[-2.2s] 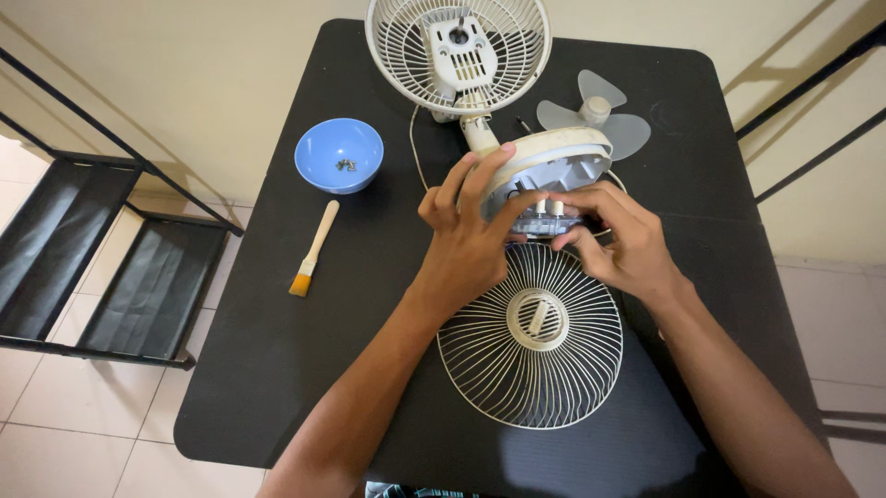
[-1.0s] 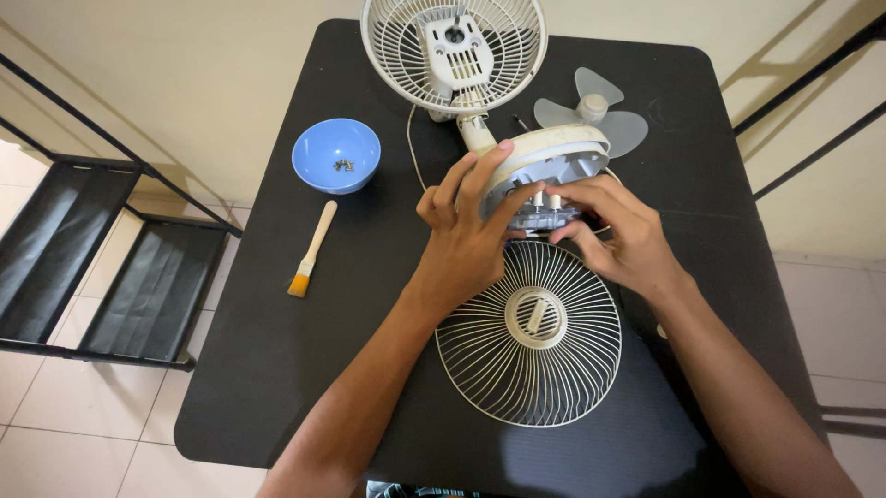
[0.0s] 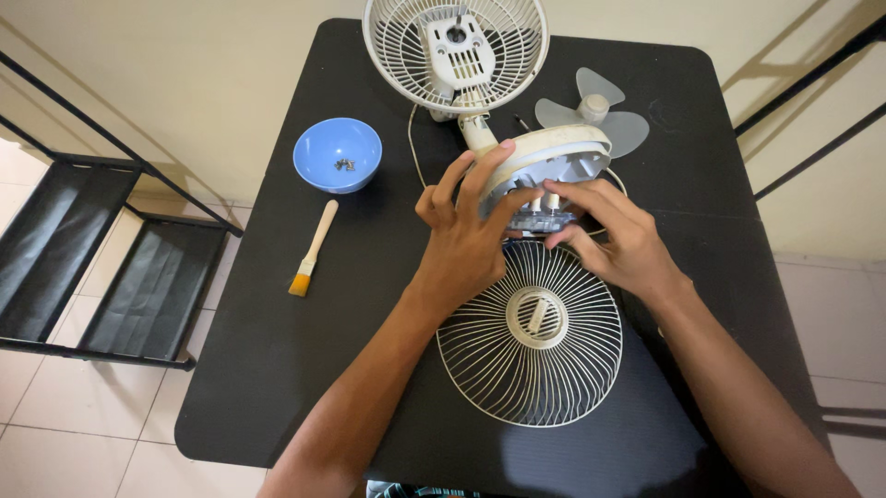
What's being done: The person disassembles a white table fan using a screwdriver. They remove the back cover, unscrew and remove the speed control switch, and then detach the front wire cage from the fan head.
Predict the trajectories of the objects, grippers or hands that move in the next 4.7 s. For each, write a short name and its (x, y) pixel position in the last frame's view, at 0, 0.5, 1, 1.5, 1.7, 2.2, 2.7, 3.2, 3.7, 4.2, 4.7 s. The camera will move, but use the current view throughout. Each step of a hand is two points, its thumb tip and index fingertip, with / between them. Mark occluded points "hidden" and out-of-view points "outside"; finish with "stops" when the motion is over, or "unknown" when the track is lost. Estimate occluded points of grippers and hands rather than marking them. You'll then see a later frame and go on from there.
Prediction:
white table fan: (472, 122) (471, 121) (473, 122) (473, 123) (474, 123) (475, 124) (478, 125) (474, 119) (483, 117) (486, 103) (492, 96)
speed switch with red and white buttons: (539, 216) (538, 216) (543, 212) (544, 212) (542, 207) (540, 231) (530, 237) (524, 230) stops
left hand: (506, 223)/(536, 196) (506, 222)/(533, 198) (515, 220)/(542, 187) (526, 222)/(535, 183) (525, 233)/(533, 182) (498, 208)/(487, 155) (479, 204)/(471, 143) (481, 140)/(499, 163) (499, 138)/(506, 154) (496, 114)/(504, 111) (501, 108)/(507, 95)
right hand: (546, 242)/(548, 184) (548, 235)/(548, 183) (556, 228)/(557, 182) (558, 228)/(558, 181) (567, 219)/(557, 175) (562, 244)/(555, 214) (561, 249)/(546, 213) (596, 156)/(616, 112) (580, 175)/(598, 136) (578, 202)/(587, 165) (591, 220)/(571, 168)

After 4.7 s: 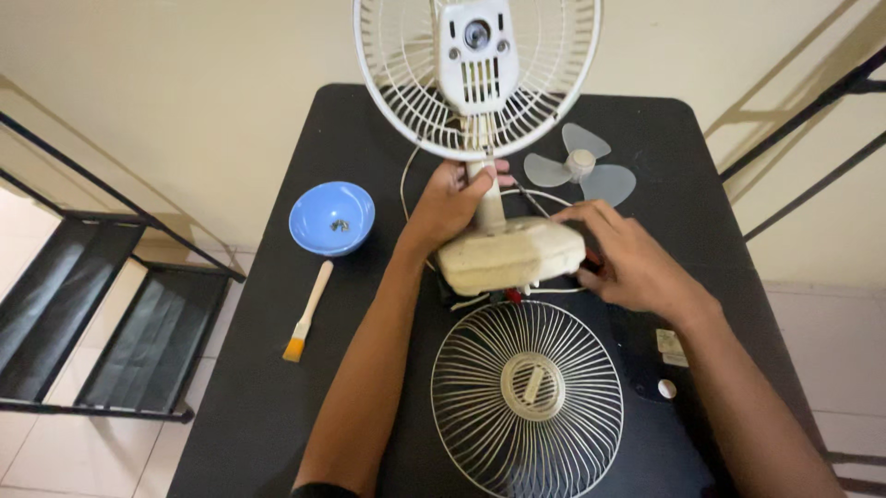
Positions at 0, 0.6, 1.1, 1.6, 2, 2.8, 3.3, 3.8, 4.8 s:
white table fan: (480, 159) (505, 169) (500, 153) (491, 159) (488, 161) (497, 171) (504, 173) stops
red and black screwdriver: (579, 249) hidden hidden hidden (572, 235) (779, 145) (691, 177) (664, 167) (666, 171)
small metal screw: (503, 46) (503, 46) (503, 46) (503, 46) (503, 46) (503, 46) (503, 46) (503, 46) (554, 65)
left hand: (490, 170)/(495, 156) (508, 190)/(516, 179) (477, 140)/(487, 131) (436, 111)/(441, 95) (428, 127)/(430, 100) (438, 130)/(435, 94) (450, 132)/(451, 98) stops
right hand: (586, 279)/(563, 227) (567, 295)/(522, 238) (568, 285)/(519, 228) (573, 283)/(518, 232) (577, 300)/(554, 217) (827, 166)/(823, 166) (730, 220)/(765, 213) (692, 192)/(725, 193) (704, 201)/(730, 204)

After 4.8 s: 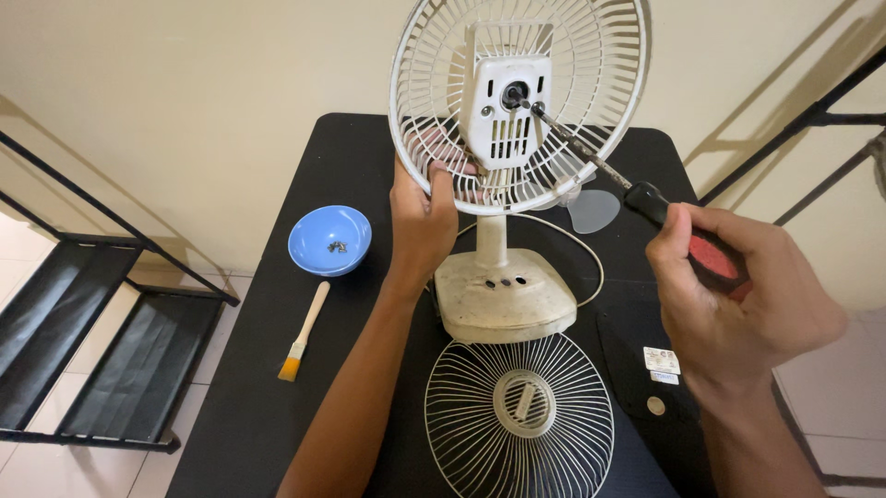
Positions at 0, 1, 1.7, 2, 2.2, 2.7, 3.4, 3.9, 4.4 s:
red and black screwdriver: (640, 196) (649, 192) (647, 193) (639, 179) (632, 175) (601, 173) (627, 163) (631, 168) (634, 144)
small metal screw: (537, 108) (537, 107) (533, 110) (530, 113) (530, 114) (522, 110) (529, 107) (531, 109) (550, 91)
right hand: (674, 224)/(696, 227) (696, 210)/(710, 216) (677, 205)/(709, 214) (666, 217)/(726, 204) (704, 182)/(729, 198) (626, 230)/(608, 205) (650, 210)/(760, 186) (662, 209)/(760, 183) (692, 164)/(738, 142)

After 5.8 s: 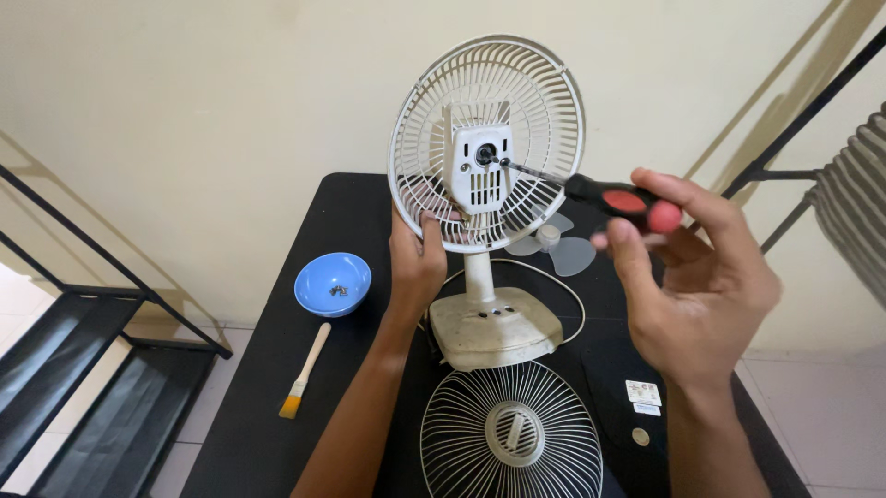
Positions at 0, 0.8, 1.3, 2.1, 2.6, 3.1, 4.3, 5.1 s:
red and black screwdriver: (579, 188) (586, 197) (581, 194) (587, 191) (594, 193) (588, 196) (591, 216) (589, 224)
right hand: (621, 228)/(652, 187) (617, 214)/(642, 198) (618, 231)/(640, 202) (641, 209)/(666, 187) (627, 217)/(689, 162) (630, 220)/(680, 170) (596, 225)/(658, 174) (597, 231)/(612, 213)

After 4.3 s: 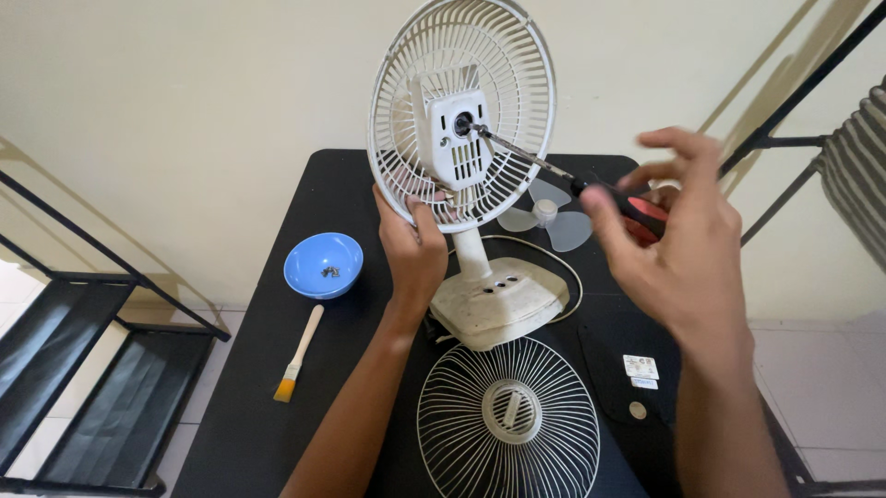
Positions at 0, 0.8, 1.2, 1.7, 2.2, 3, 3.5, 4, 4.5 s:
red and black screwdriver: (583, 185) (581, 194) (582, 192) (585, 188) (589, 183) (577, 165) (589, 176) (617, 177) (615, 178)
small metal screw: (482, 130) (485, 130) (485, 130) (482, 125) (485, 109) (472, 96) (480, 103) (486, 109) (490, 119)
right hand: (588, 196)/(653, 137) (590, 202)/(605, 182) (590, 210)/(601, 178) (584, 203)/(622, 164) (604, 190)/(620, 165) (577, 182)/(597, 146) (586, 193)/(600, 163) (613, 194)/(637, 168) (612, 198)/(633, 158)

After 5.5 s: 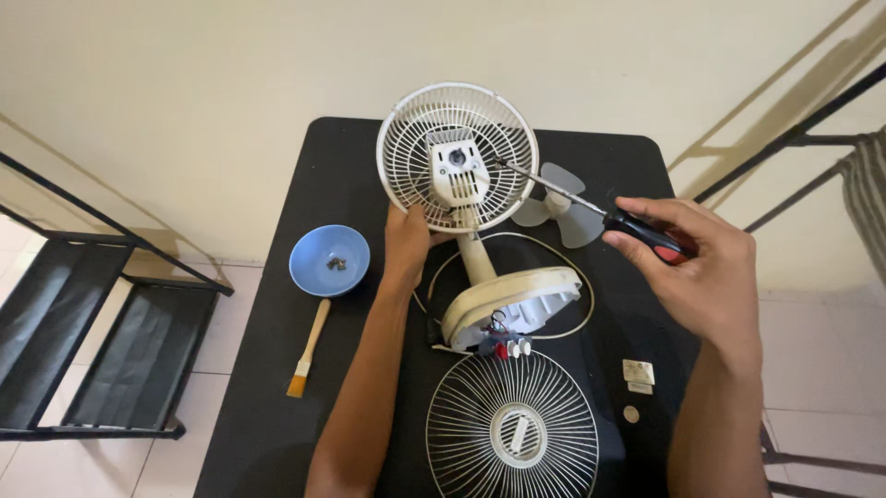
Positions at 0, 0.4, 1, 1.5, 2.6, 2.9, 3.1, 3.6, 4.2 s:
red and black screwdriver: (615, 220) (621, 225) (597, 243) (434, 259) (514, 142) (482, 126) (487, 126) (482, 127) (466, 101)
small metal screw: (501, 162) (504, 167) (464, 187) (324, 273) hidden hidden hidden hidden hidden
left hand: (419, 206)/(425, 186) (437, 194)/(392, 175) (466, 204)/(462, 183) (322, 264)/(326, 254) (434, 168)/(435, 164) (440, 150)/(446, 143) (443, 154)/(450, 150) (446, 155)/(454, 149) (453, 155)/(460, 136)
right hand: (610, 239)/(625, 200) (615, 245)/(629, 205) (594, 265)/(603, 223) (438, 281)/(434, 246) (536, 130)/(559, 118) (489, 106)/(514, 95) (497, 106)/(521, 93) (485, 103)/(513, 90) (470, 102)/(490, 34)

